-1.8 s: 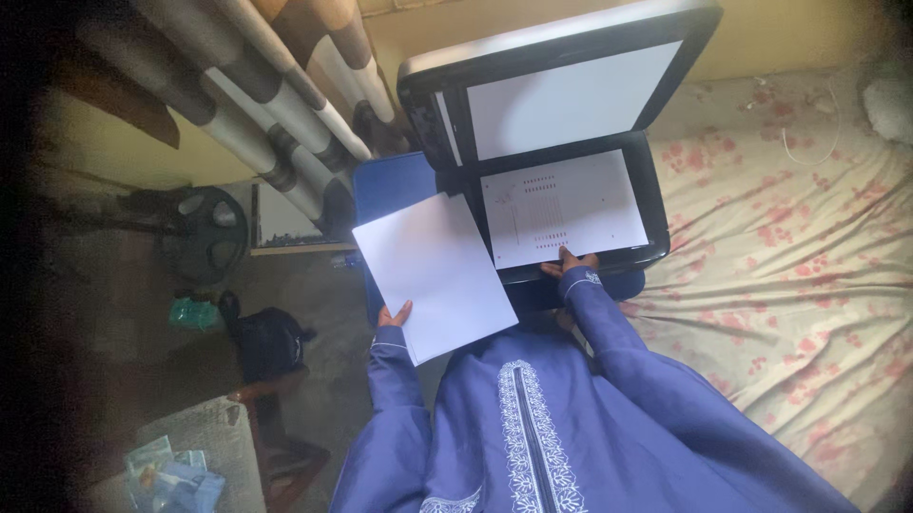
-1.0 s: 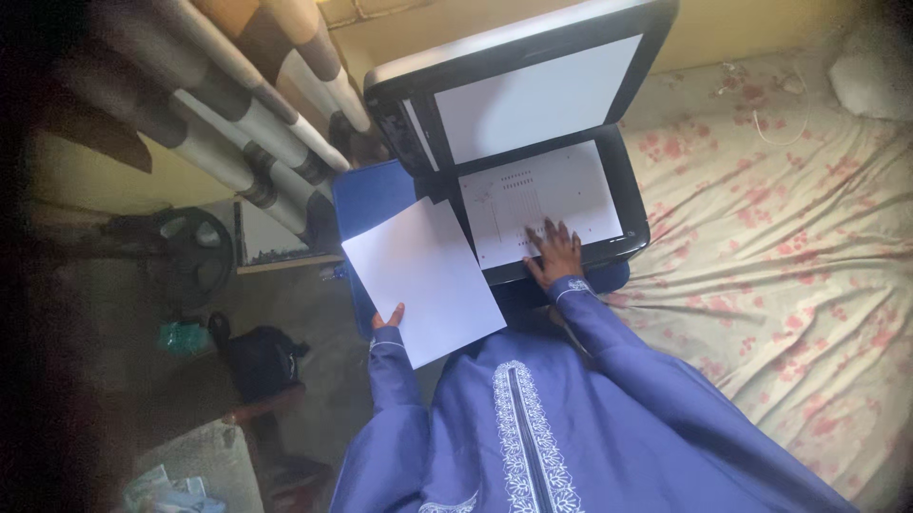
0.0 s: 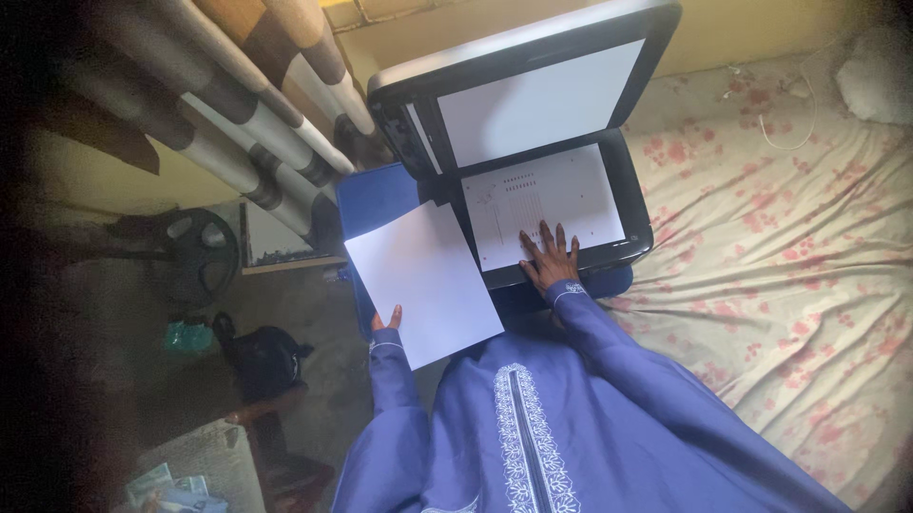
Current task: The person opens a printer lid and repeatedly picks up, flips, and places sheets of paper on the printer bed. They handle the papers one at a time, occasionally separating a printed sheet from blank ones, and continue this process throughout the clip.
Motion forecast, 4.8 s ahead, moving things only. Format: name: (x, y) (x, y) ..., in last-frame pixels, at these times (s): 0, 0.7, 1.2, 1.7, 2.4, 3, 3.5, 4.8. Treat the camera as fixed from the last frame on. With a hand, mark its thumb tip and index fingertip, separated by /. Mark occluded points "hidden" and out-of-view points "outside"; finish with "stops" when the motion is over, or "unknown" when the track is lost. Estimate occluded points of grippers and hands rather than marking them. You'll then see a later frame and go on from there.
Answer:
blank white paper sheet: hidden hidden hidden hidden hidden (439, 267) (456, 269) (538, 205)
left hand: (401, 296)/(392, 292) (406, 302)/(409, 300) (415, 299)/(409, 294) (423, 298)/(413, 294) (423, 289)/(410, 286) (408, 281)/(404, 278) (409, 283)/(407, 279) (397, 295)/(390, 298)
right hand: (521, 263)/(523, 233) (529, 330)/(529, 336) (482, 292)/(491, 279) (494, 292)/(505, 291) (483, 277)/(496, 273) (486, 270)/(497, 252) (483, 284)/(487, 273) (533, 249)/(542, 251)

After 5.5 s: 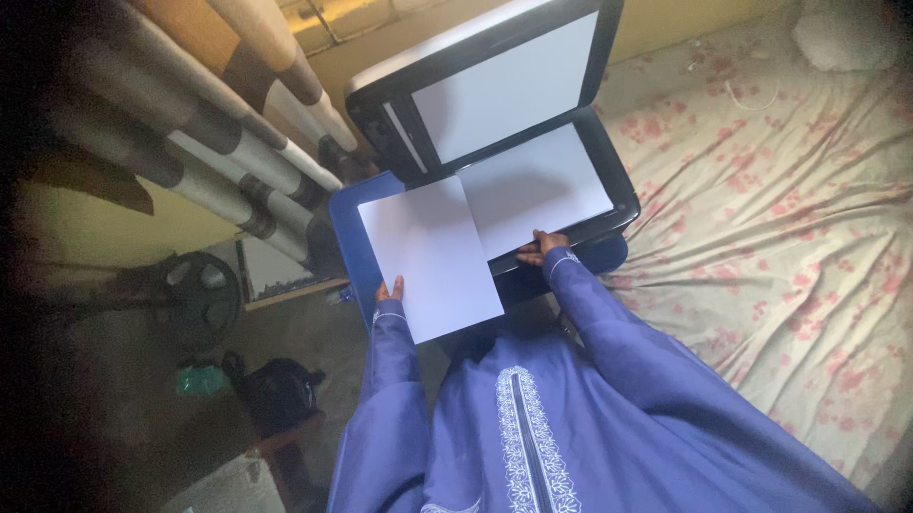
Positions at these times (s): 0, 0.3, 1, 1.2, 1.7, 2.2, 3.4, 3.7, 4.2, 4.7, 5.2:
stack of white paper: (432, 258) (440, 258) (447, 261) (450, 260) (450, 260) (451, 261) (383, 268) (384, 267) (388, 254) stops
blank white paper sheet: hidden hidden hidden hidden hidden hidden hidden hidden (416, 223) (523, 202) (532, 177)
left hand: (404, 262)/(383, 266) (412, 264)/(402, 263) (420, 263)/(413, 265) (412, 260)/(409, 261) (427, 266)/(410, 260) (420, 265)/(402, 261) (363, 277)/(348, 263) (378, 281)/(349, 266) (401, 269)/(389, 254) (465, 224)/(445, 216) (478, 206)/(454, 207)
right hand: (536, 228)/(531, 234) (511, 239)/(516, 246) (495, 250)/(503, 248) (496, 252)/(503, 244) (496, 250)/(506, 243) (493, 246)/(505, 242) (425, 260)/(427, 248) (425, 258)/(424, 251) (459, 223)/(459, 206) (574, 206)/(577, 202) (592, 194)/(601, 191)

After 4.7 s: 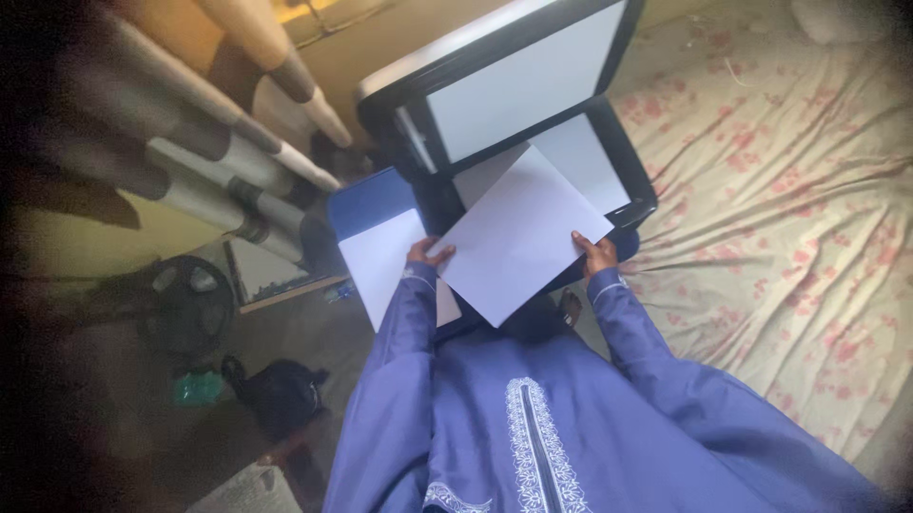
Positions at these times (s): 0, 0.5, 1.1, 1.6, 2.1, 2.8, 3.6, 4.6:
blank white paper sheet: (519, 234) (530, 205) (526, 188) stops
blank white paper sheet: hidden hidden hidden hidden hidden hidden (388, 263) (344, 257)
left hand: (458, 246)/(437, 235) (472, 226)/(448, 224) (471, 239)/(455, 202) (462, 245)/(448, 226) (385, 273)/(381, 267) (375, 305)/(352, 299) (370, 305)/(364, 310) (305, 273)/(303, 263)
right hand: (571, 234)/(574, 228) (590, 220)/(599, 215) (572, 221)/(593, 188) (535, 228)/(545, 217) (429, 281)/(431, 269) (415, 284)/(432, 264) (429, 274)/(437, 274) (364, 224)/(361, 211)

